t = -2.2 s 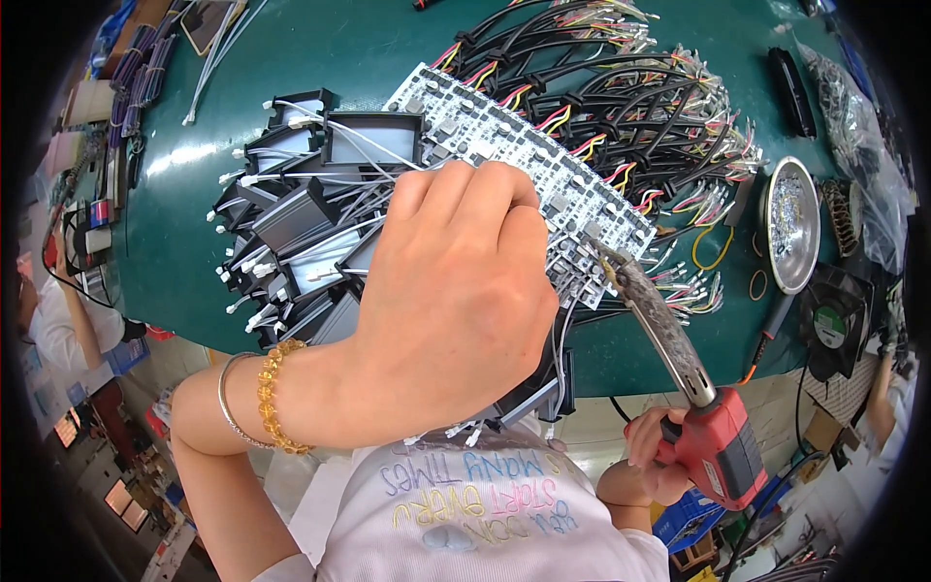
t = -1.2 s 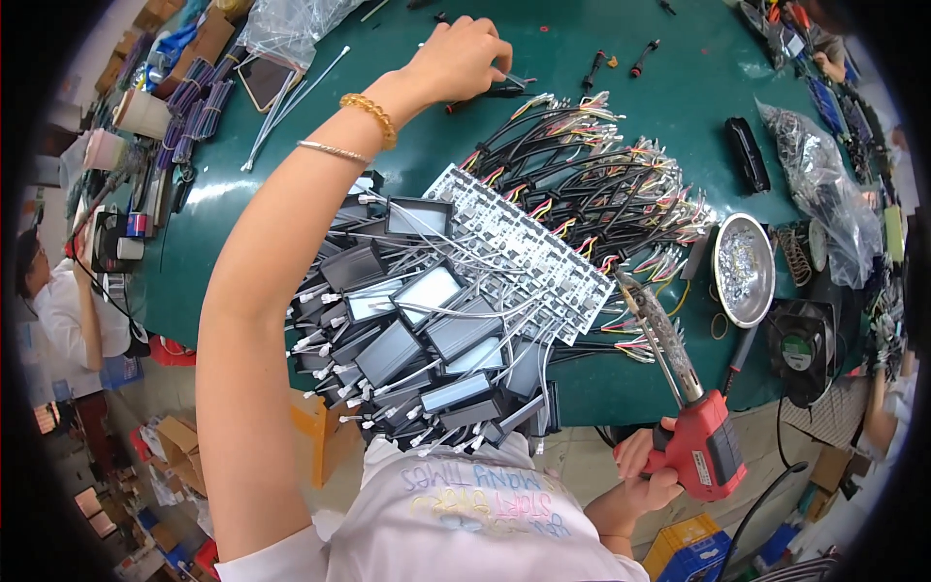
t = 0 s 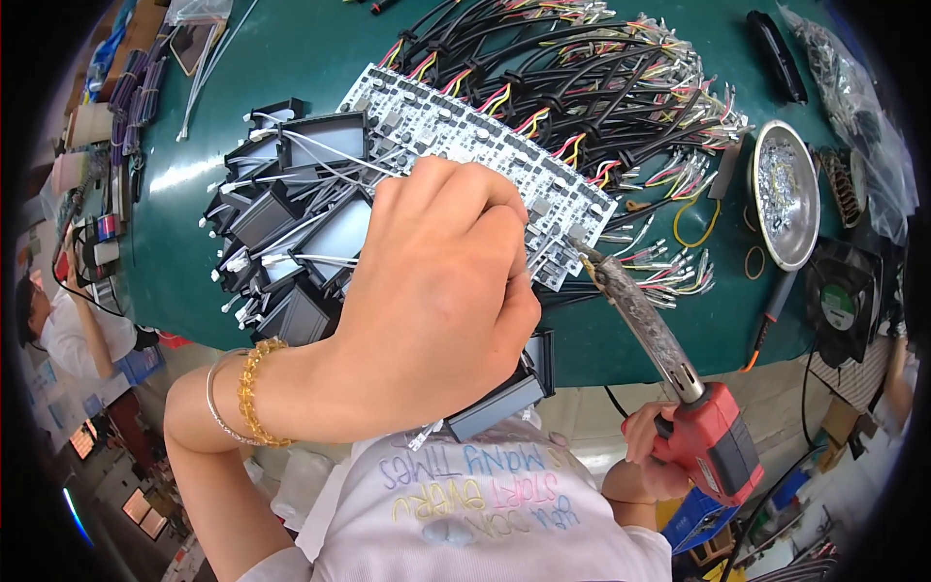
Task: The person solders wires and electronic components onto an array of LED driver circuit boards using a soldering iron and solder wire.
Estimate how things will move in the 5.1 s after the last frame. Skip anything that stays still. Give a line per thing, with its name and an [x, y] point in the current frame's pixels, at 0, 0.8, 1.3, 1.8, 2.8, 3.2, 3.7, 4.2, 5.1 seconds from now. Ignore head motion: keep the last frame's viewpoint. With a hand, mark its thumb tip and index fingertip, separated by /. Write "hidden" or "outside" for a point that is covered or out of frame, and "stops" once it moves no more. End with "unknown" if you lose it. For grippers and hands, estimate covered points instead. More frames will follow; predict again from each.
red soldering gun: [707, 425] [697, 428] [712, 432] [705, 432] [705, 437] [718, 420] [730, 394] [774, 377] [784, 308]
gray metal housing with white wires: [495, 406] [489, 407] [491, 407] [486, 395] stops
right hand: [688, 487]/[658, 438] [630, 476]/[641, 449] [675, 503]/[672, 395] [669, 504]/[669, 427] [645, 464]/[646, 452] [688, 480]/[683, 379] [667, 461]/[695, 347] [679, 435]/[726, 383] [664, 341]/[739, 253]

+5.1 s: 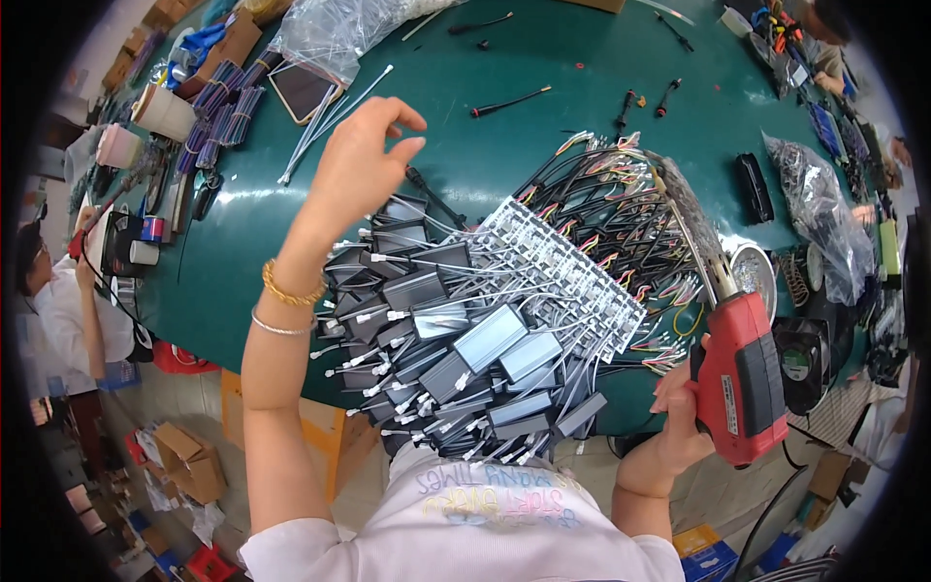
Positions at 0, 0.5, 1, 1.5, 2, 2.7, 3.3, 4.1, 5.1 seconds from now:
red soldering gun: [738, 356] [788, 329] [734, 288] [732, 297] [759, 300] [767, 299] [771, 301] [753, 303] [752, 307]
short black connector cable: [433, 198] [464, 184] [618, 313] [619, 314] [598, 301] [606, 306] [604, 302] [606, 311] [638, 314]
left hand: [417, 141]/[418, 125] [455, 192]/[455, 184] [581, 320]/[603, 304] [606, 328]/[618, 296] [553, 305]/[581, 248] [549, 315]/[572, 275] [547, 308]/[580, 262] [572, 322]/[604, 281] [622, 333]/[641, 300]
right hand: [677, 380]/[713, 334] [728, 365]/[765, 338] [644, 317]/[691, 267] [634, 317]/[686, 273] [676, 308]/[718, 275] [690, 306]/[723, 272] [694, 308]/[729, 275] [666, 315]/[708, 277] [661, 318]/[708, 280]

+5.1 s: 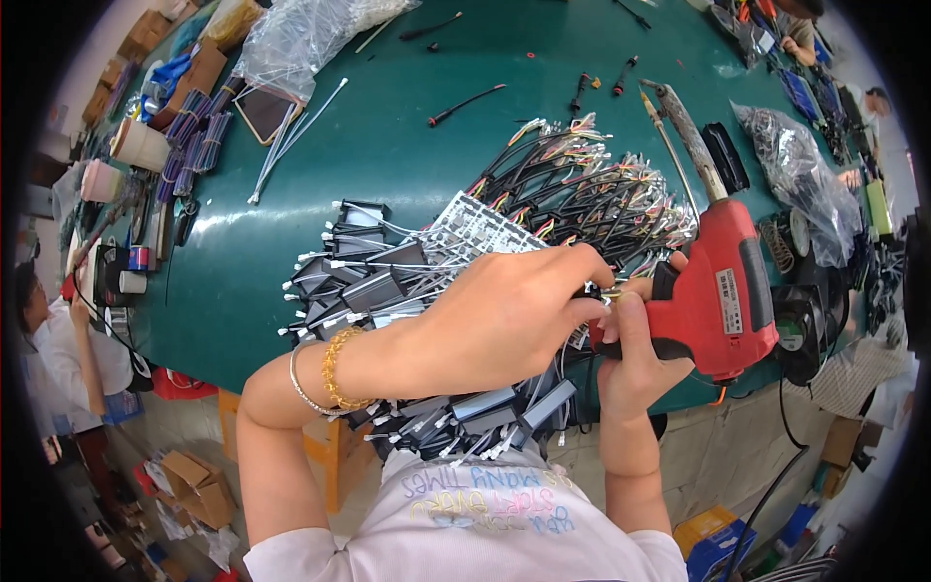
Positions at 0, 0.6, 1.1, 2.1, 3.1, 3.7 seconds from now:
red soldering gun: [724, 274] [713, 275] [706, 286] [696, 291] [718, 299] [671, 336]
short black connector cable: [594, 292] [578, 296] [581, 306] [578, 300] [438, 233] [442, 245]
left hand: [583, 315]/[600, 279] [577, 310]/[591, 269] [580, 324]/[584, 291] [570, 315]/[577, 284] [442, 260]/[426, 254] [436, 254]/[421, 256]
right hand: [625, 295]/[674, 251] [612, 298]/[661, 250] [601, 308]/[652, 256] [593, 314]/[643, 263] [643, 345]/[667, 277] [654, 419]/[630, 327]

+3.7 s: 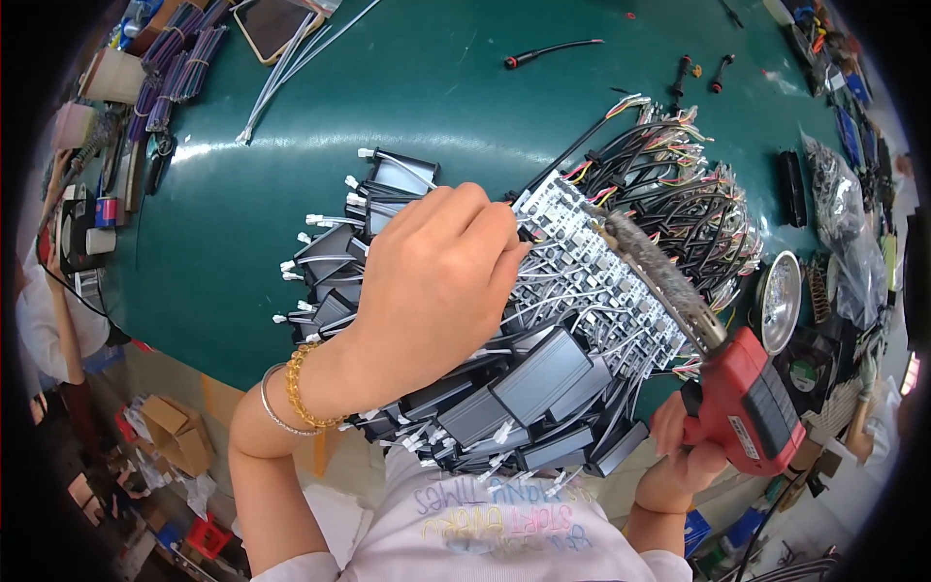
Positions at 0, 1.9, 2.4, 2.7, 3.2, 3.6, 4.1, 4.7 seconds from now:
red soldering gun: [742, 388] [721, 378] [714, 378] [728, 383] [734, 387] [728, 383] [719, 380] [732, 386]
left hand: [507, 245]/[491, 249] [514, 254]/[500, 250] [511, 253]/[499, 256] [509, 253]/[497, 259] [524, 247]/[522, 228] [521, 251]/[513, 245] [515, 255]/[507, 255] [518, 252]/[522, 227]
right hand: [715, 472]/[697, 361] [706, 448]/[673, 373] [688, 440]/[662, 380] [705, 450]/[678, 368] [714, 455]/[688, 366] [711, 455]/[685, 363] [695, 448]/[668, 374] [705, 457]/[679, 369]

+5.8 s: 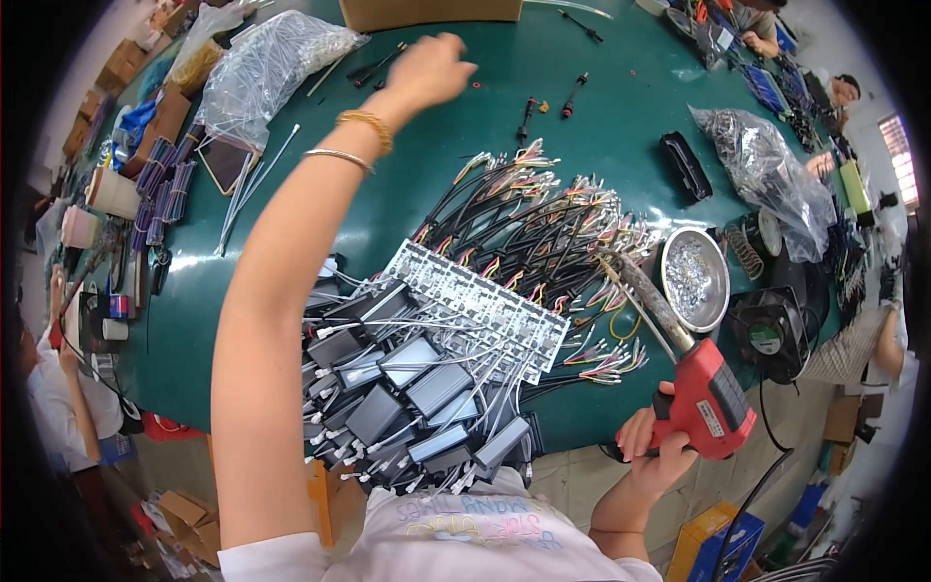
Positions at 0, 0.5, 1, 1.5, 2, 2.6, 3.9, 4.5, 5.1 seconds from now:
red soldering gun: [706, 388] [712, 388] [698, 294] [689, 313] [692, 309] [693, 333] [675, 373] [675, 381] [636, 381]
short black connector cable with colored leads: [525, 119] [469, 96] [545, 301] [512, 316] [550, 364] [515, 354] [403, 292] [391, 291] [402, 302]
left hand: [463, 70]/[458, 51] [469, 86]/[463, 64] [536, 238]/[519, 238] [511, 257]/[488, 245] [539, 359]/[552, 339] [531, 359]/[529, 325] [405, 320]/[396, 307] [394, 308]/[381, 312] [407, 319]/[394, 320]
right hand: [686, 440]/[666, 376] [688, 436]/[674, 374] [584, 322]/[603, 291] [576, 331]/[591, 313] [588, 348]/[632, 289] [564, 354]/[605, 311] [592, 405]/[624, 347] [615, 424]/[633, 352] [639, 457]/[597, 372]

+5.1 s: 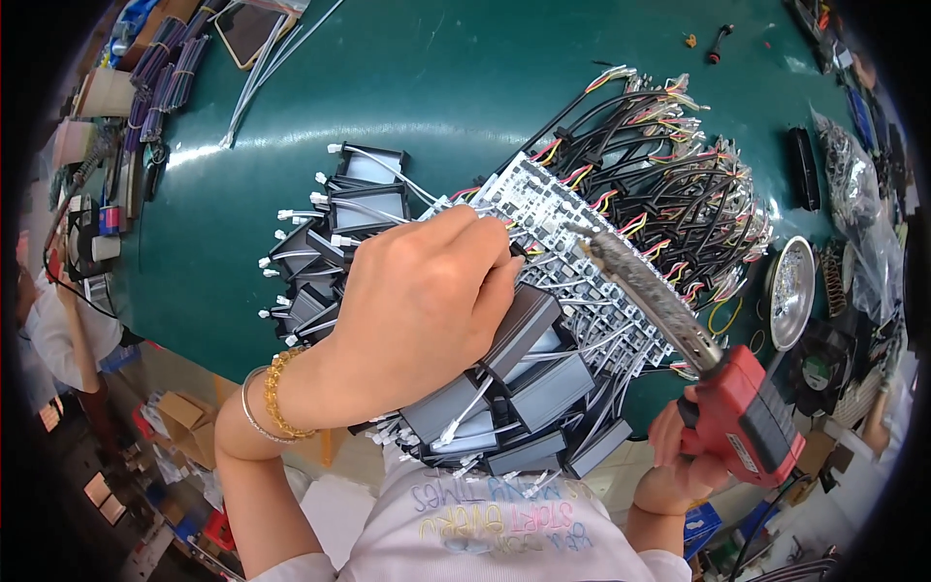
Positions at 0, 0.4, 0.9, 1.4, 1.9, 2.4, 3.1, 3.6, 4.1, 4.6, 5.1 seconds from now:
red soldering gun: [739, 404] [733, 393] [739, 408] [741, 405] [730, 401] [729, 409] [737, 407] [733, 407] [727, 404] [745, 410] [777, 400]
short black connector cable with colored leads: [515, 250] [521, 252] [521, 252] [527, 250] [528, 254] [526, 254] [530, 253] [534, 252] [534, 255] [527, 255] hidden
left hand: [503, 268]/[485, 268] [502, 260]/[484, 266] [503, 260]/[485, 265] [514, 262]/[491, 267] [511, 266]/[488, 272] [511, 264]/[486, 271] [510, 261]/[490, 270] [516, 267]/[500, 277] [517, 268]/[500, 277] [514, 265]/[497, 274] [701, 47]/[687, 18]
right hand: [721, 490]/[697, 374] [719, 472]/[679, 383] [710, 483]/[691, 373] [716, 479]/[693, 379] [705, 471]/[682, 382] [698, 481]/[679, 383] [716, 483]/[690, 374] [703, 474]/[687, 381] [696, 473]/[680, 385] [714, 475]/[695, 375] [754, 437]/[752, 357]

